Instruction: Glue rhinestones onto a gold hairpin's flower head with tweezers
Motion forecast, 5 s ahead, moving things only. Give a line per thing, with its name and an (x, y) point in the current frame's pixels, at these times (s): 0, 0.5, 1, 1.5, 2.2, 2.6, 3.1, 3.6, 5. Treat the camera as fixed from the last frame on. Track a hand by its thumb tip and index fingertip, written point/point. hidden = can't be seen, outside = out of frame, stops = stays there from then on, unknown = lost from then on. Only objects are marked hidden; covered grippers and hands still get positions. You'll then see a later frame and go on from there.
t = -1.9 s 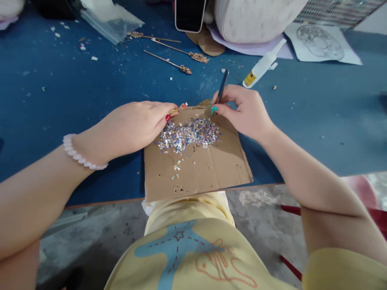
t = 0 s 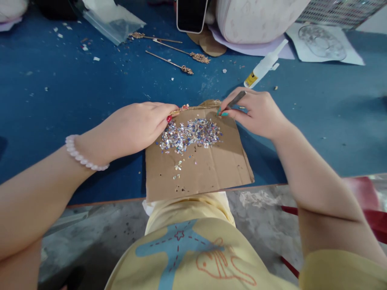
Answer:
metal tweezers: (232, 103) (231, 102) (232, 103) (234, 101) (234, 100) (234, 103) (235, 103) (242, 111) (249, 112)
right hand: (224, 111)/(220, 114) (220, 113)/(216, 113) (223, 112)/(221, 117) (223, 113)/(220, 112) (222, 113)/(220, 110) (222, 116)/(220, 116) (224, 113)/(220, 114) (230, 115)/(223, 120) (235, 116)/(226, 121)

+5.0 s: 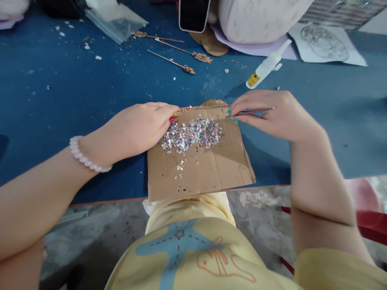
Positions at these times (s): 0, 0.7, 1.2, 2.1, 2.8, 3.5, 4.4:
gold hairpin with pink flower head: (179, 112) (177, 97) (192, 125) (179, 113) (177, 110) (174, 101) (166, 92)
metal tweezers: (251, 112) (250, 112) (246, 133) (244, 138) (242, 135) (223, 155) (223, 161)
left hand: (171, 119)/(182, 114) (168, 108)/(180, 105) (192, 140)/(195, 129) (181, 128)/(194, 120) (178, 124)/(190, 116) (178, 111)/(191, 105) (174, 97)/(187, 97)
right hand: (238, 116)/(227, 121) (228, 125)/(225, 122) (217, 144)/(217, 142) (214, 150)/(216, 144) (214, 139)/(215, 140) (204, 159)/(206, 156) (212, 150)/(208, 161)

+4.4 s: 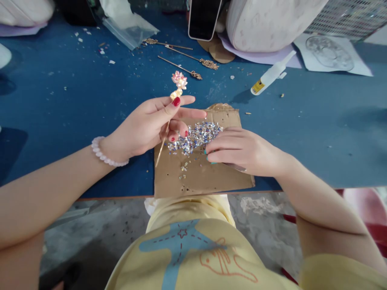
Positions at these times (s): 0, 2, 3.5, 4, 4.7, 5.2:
gold hairpin with pink flower head: (175, 96) (150, 123) hidden hidden (124, 73) (156, 80)
metal tweezers: (227, 164) (214, 186) (223, 179) (225, 179) (227, 178) (245, 156)
brown cardboard sheet with rhinestones: (201, 152) (200, 152) (199, 145) (201, 143) stops
left hand: (183, 101)/(195, 101) (152, 127)/(158, 107) unknown
right hand: (217, 152)/(212, 162) (204, 199)/(199, 177) (202, 187)/(196, 168) (201, 186)/(195, 167) (204, 192)/(196, 166) (222, 163)/(207, 149)

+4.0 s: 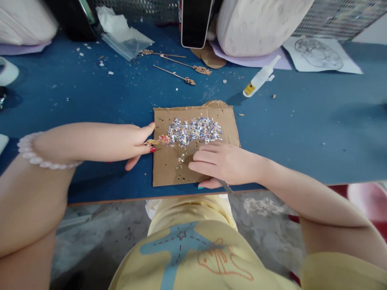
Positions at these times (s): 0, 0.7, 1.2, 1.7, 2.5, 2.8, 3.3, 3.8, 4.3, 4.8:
gold hairpin with pink flower head: hidden (119, 86) (149, 90) (186, 105) (190, 121) (191, 114) (189, 111) (183, 101) (173, 82) (189, 105)
metal tweezers: (220, 179) (222, 178) (235, 156) (223, 142) (222, 144) (218, 147) (216, 150) (221, 146) (226, 141) (220, 148)
right hand: (198, 186)/(192, 169) (201, 193)/(192, 167) (214, 163)/(200, 151) (233, 127)/(210, 132) (234, 126)/(205, 142) (226, 157)/(203, 154) (223, 163)/(201, 156) (232, 147)/(204, 146) (233, 137)/(207, 139) (218, 154)/(201, 144)

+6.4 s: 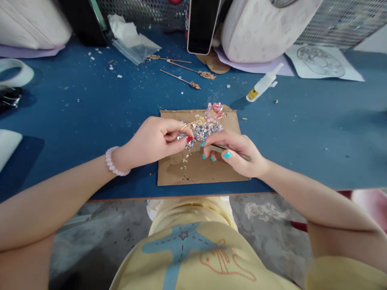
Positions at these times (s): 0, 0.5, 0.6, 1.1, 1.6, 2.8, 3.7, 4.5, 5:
gold hairpin with pink flower head: (198, 120) (200, 122) (200, 121) (198, 118) (199, 118) (199, 117) (197, 113) (185, 100) (182, 94)
metal tweezers: (221, 149) (220, 149) (220, 148) (222, 149) (220, 152) (219, 153) (220, 152) (213, 150) (206, 141)
left hand: (184, 139)/(190, 139) (183, 140)/(190, 141) (183, 140)/(189, 141) (184, 139)/(189, 141) (185, 141)/(188, 142) (185, 141)/(189, 141) (185, 136)/(187, 139) (178, 125)/(181, 127) (182, 123)/(184, 125)
right hand: (223, 154)/(204, 147) (222, 155)/(203, 148) (222, 155)/(203, 147) (222, 157)/(203, 148) (220, 165)/(202, 149) (221, 167)/(202, 150) (221, 167)/(203, 150) (212, 157)/(201, 151) (213, 154)/(200, 153)

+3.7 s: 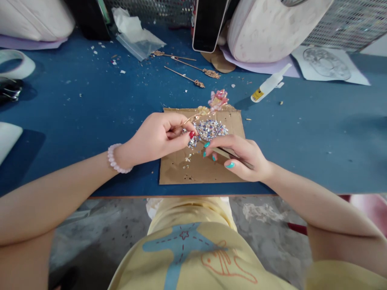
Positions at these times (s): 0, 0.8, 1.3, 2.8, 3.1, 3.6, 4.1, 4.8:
gold hairpin with pink flower head: (202, 112) (191, 98) (187, 92) (198, 112) stops
metal tweezers: (225, 152) (217, 150) (210, 141) stops
left hand: (189, 135)/(191, 138) (182, 123)/(185, 126) (186, 122)/(188, 123) (185, 138)/(188, 138) (183, 136)/(186, 138) (185, 136)/(188, 137) (186, 138)/(187, 137) (184, 136)/(185, 136)
right hand: (227, 168)/(207, 150) (216, 157)/(205, 151) (217, 154)/(204, 153) (215, 157)/(202, 153) stops

